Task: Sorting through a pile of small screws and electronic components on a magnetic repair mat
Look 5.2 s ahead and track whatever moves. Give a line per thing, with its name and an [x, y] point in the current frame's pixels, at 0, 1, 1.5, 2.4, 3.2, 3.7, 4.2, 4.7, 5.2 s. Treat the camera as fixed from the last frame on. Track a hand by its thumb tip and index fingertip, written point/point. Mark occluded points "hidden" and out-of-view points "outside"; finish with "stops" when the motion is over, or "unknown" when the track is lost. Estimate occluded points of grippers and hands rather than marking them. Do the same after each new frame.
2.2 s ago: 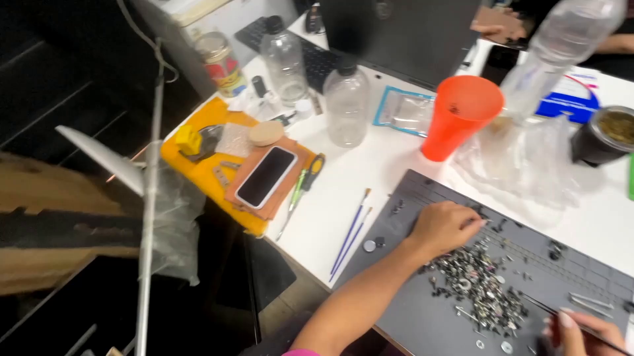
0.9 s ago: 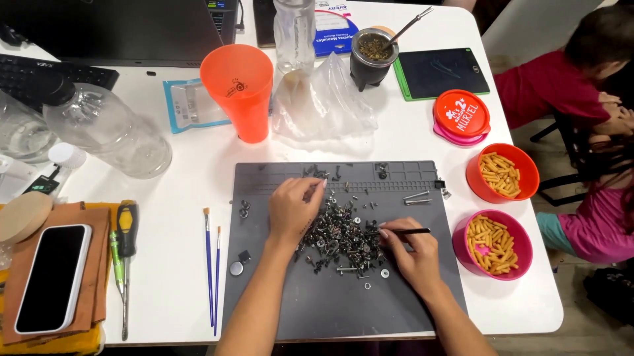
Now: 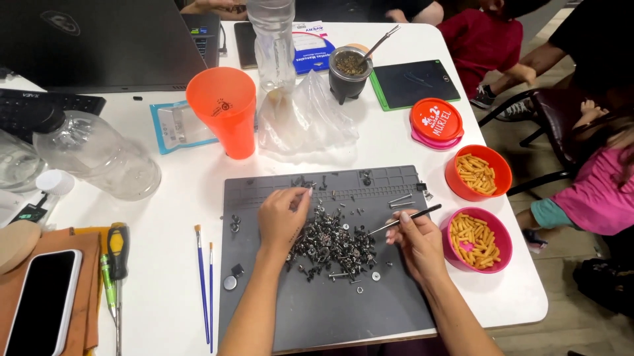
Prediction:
black tweezers: [405, 220] [372, 171] [374, 170] [384, 177] [366, 201] [389, 182] [404, 177] [388, 178] [380, 180]
right hand: [403, 214]/[396, 215] [362, 168]/[359, 170] [363, 168]/[360, 168] [370, 181]/[368, 175] [353, 205]/[348, 200] [376, 182]/[375, 179] [395, 173]/[395, 172] [379, 174]/[379, 173] [369, 178]/[369, 178]

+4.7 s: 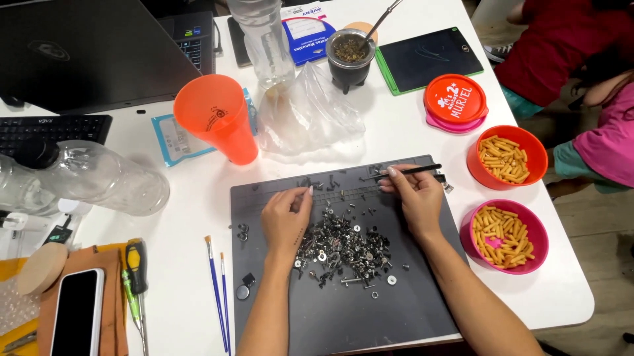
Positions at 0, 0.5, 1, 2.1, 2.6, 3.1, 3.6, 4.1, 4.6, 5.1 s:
black tweezers: [401, 173] [392, 176] [391, 178] [386, 184] [391, 181] [381, 186] [383, 196] [378, 200] [358, 210] [373, 202]
left hand: [310, 191]/[309, 192] [309, 192]/[308, 192] [312, 192]/[312, 193] [315, 193]/[314, 193] [308, 191]/[308, 192] [306, 189]/[304, 190] [309, 187]/[310, 205] [308, 187]/[309, 206] [301, 186]/[305, 206] [305, 186]/[307, 198]
right hand: [391, 170]/[391, 168] [380, 174]/[381, 174] [379, 177]/[380, 175] [374, 182]/[378, 179] [378, 181]/[380, 178] [369, 186]/[368, 181] [372, 192]/[371, 196] [368, 196]/[366, 200] [349, 210]/[343, 205] [359, 202]/[353, 206]

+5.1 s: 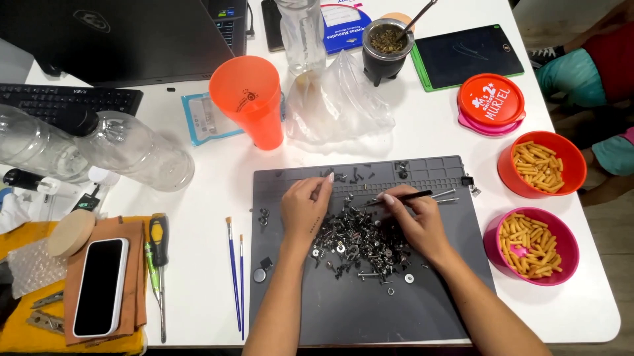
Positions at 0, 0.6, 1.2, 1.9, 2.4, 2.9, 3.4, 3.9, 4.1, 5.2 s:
black tweezers: [398, 199] [400, 201] [386, 214] [399, 203] [406, 192] [420, 184] stops
left hand: [330, 177]/[331, 189] [349, 185]/[346, 203] [350, 187]/[343, 210] [350, 189]/[339, 211] [346, 187]/[341, 203] [353, 189]/[351, 195] [358, 198]/[366, 188] [358, 201]/[366, 195] [357, 200]/[364, 198] [340, 181]/[347, 203]
right hand: [385, 198]/[377, 201] [390, 194]/[383, 202] [376, 210]/[373, 214] [387, 200]/[381, 211] [408, 183]/[397, 191] [418, 178]/[408, 183] [418, 177]/[410, 177] [418, 177]/[409, 178] [417, 176]/[407, 176] [418, 178]/[411, 183]

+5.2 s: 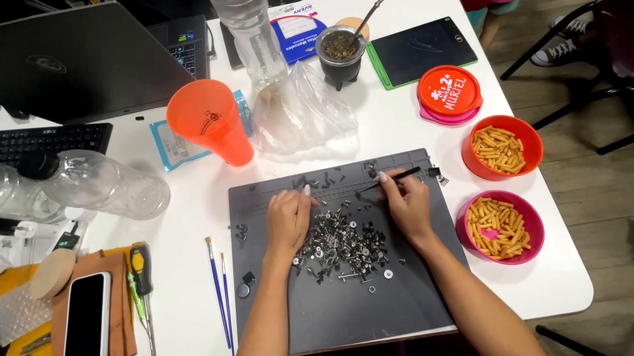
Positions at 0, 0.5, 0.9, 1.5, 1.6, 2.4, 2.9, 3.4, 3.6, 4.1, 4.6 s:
left hand: [307, 187]/[318, 207] [309, 187]/[320, 207] [314, 191]/[320, 209] [318, 204]/[313, 217] [315, 204]/[313, 215] [313, 205]/[313, 216] [312, 203]/[311, 215] [317, 197]/[311, 215] [312, 201]/[311, 211] [313, 197]/[311, 208] [294, 189]/[301, 202]
right hand: [383, 174]/[378, 180] [386, 172]/[377, 179] [387, 172]/[378, 178] [389, 167]/[378, 175] [389, 167]/[377, 175] [396, 163]/[385, 175] [393, 164]/[382, 173] [399, 162]/[387, 170] [399, 163]/[393, 171] [398, 165]/[389, 170] [378, 173]/[373, 175]

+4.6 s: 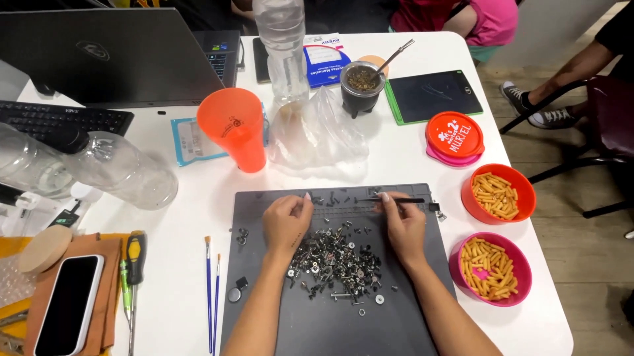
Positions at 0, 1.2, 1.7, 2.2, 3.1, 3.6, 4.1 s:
black tweezers: [389, 200] [374, 220] [382, 203] [394, 219] [406, 213] [405, 212] [411, 208]
left hand: [305, 199]/[308, 212] [309, 198]/[310, 210] [307, 196]/[309, 208] [356, 219]/[355, 230] [479, 263]/[490, 258] [492, 273]/[492, 268] [515, 273]/[510, 264]
right hand: [387, 196]/[381, 197] [365, 215]/[363, 217] [374, 197]/[373, 197] [386, 212]/[384, 212] [401, 209]/[396, 210] [401, 207]/[395, 209] [407, 206]/[400, 205]

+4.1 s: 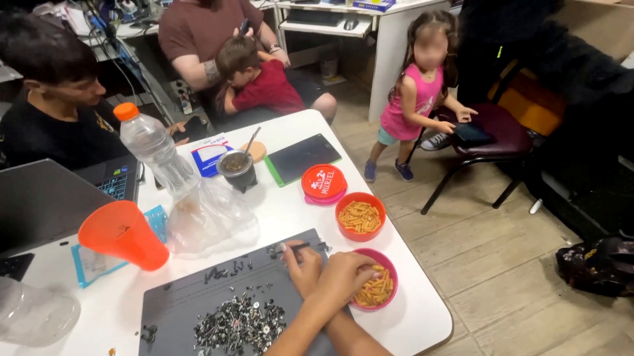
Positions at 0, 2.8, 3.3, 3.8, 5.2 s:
black tweezers: [290, 248] [301, 243] [303, 243] [298, 247] [278, 269]
right hand: [285, 247]/[282, 249] [298, 239]/[294, 241] [298, 240]/[294, 244] [291, 245]/[288, 246] [272, 270]/[274, 275]

